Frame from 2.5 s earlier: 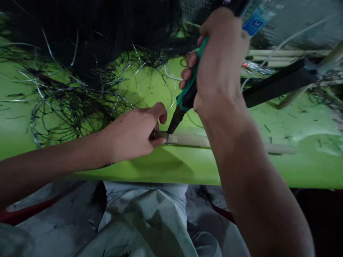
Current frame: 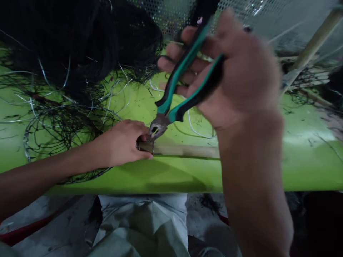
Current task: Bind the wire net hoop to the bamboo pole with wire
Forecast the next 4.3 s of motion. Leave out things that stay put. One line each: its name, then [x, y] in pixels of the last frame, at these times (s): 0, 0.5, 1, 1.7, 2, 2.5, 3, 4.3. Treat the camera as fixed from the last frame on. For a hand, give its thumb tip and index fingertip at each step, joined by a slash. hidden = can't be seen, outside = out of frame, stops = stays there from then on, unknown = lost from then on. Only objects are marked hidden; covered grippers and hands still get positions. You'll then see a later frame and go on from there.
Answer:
green and black pliers: [180, 96] [201, 92] [218, 124] [242, 118] [213, 107] [197, 105] [217, 93] [180, 142]
bamboo pole: hidden [211, 150] [214, 149] [220, 159] [220, 159] [208, 152] [206, 150] [203, 158]
wire hoop with black net: [67, 136] [67, 136] [67, 136] [67, 136] [67, 136] [67, 136] [75, 131] [75, 130]
right hand: outside/[190, 29] [225, 54]/[206, 54] [268, 135]/[235, 121] outside/[307, 66] [225, 108]/[221, 80] [203, 112]/[194, 118] [209, 117]/[204, 91] [199, 131]/[176, 121]

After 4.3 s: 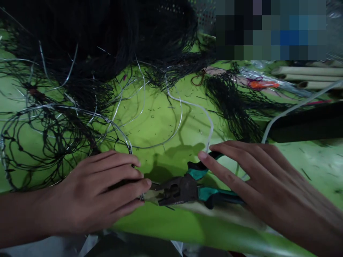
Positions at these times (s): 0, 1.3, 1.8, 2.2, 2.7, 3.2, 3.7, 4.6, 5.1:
green and black pliers: [201, 186] [184, 182] [183, 182] [183, 184] [183, 183] [182, 182] [176, 169] [227, 130] [213, 142]
bamboo pole: [230, 213] [233, 225] [231, 228] [231, 227] [231, 227] [232, 231] [231, 220] [225, 211] [235, 214]
wire hoop with black net: [62, 150] [67, 148] [64, 149] [63, 148] [60, 148] [58, 149] [57, 150] [61, 151] [56, 154]
left hand: [138, 191]/[148, 184] [142, 193]/[143, 202] [137, 193]/[141, 207] [136, 192]/[139, 206] [135, 193]/[139, 205] [136, 195]/[140, 208] [142, 194]/[143, 199] [142, 189]/[145, 192] [142, 188]/[143, 190]
right hand: [233, 174]/[201, 155] [196, 179]/[169, 156] [192, 172]/[171, 156] [191, 168]/[171, 156] [186, 167]/[177, 160] [182, 162]/[181, 162] [185, 146]/[163, 142] [199, 132]/[187, 111] unknown

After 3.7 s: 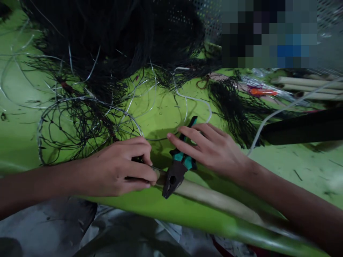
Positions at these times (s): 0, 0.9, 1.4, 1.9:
green and black pliers: [181, 158] [228, 124] [216, 134] [206, 143]
bamboo pole: [228, 205] [222, 197] [229, 201] [230, 199]
left hand: [151, 177]/[153, 181] [152, 173]/[154, 176] [151, 172]/[153, 174] [151, 171]/[154, 173]
right hand: [190, 140]/[171, 135] [204, 126]/[195, 108] unknown

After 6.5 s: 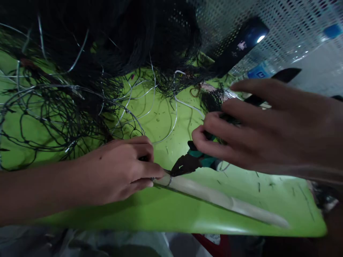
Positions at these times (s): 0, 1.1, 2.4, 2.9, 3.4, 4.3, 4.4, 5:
green and black pliers: [212, 146] [231, 147] outside [275, 142] [225, 132] [215, 135] [216, 136] [220, 142]
bamboo pole: [220, 199] [218, 196] [219, 199] [219, 199] [214, 195] [216, 195] [217, 197] [220, 208]
left hand: [152, 178]/[161, 178] [149, 178]/[160, 168] [290, 203]/[275, 192] [191, 178]/[179, 140] [161, 180]/[161, 167] [160, 177]/[157, 167] [160, 177]/[156, 166] [177, 181]/[180, 145]
right hand: [223, 134]/[199, 134] [260, 133]/[234, 136] unknown

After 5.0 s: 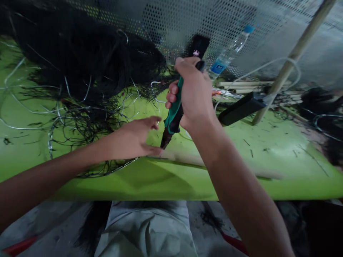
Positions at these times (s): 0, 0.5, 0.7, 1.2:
green and black pliers: [175, 111] [183, 101] [188, 106] [181, 119]
left hand: [165, 148]/[164, 127] [183, 135]/[178, 124] [185, 138]/[179, 129] [184, 139]/[185, 128]
right hand: [174, 56]/[181, 70] [219, 31]/[185, 55] [225, 38]/[185, 43] [202, 54]/[195, 77]

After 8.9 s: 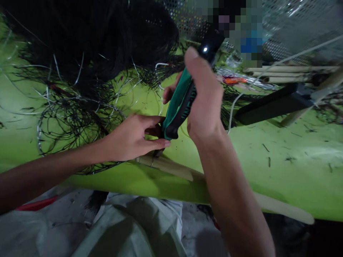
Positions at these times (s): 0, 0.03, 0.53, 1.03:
right hand: [195, 42]/[184, 83] [195, 42]/[184, 83] [189, 49]/[184, 69] [177, 44]/[172, 69]

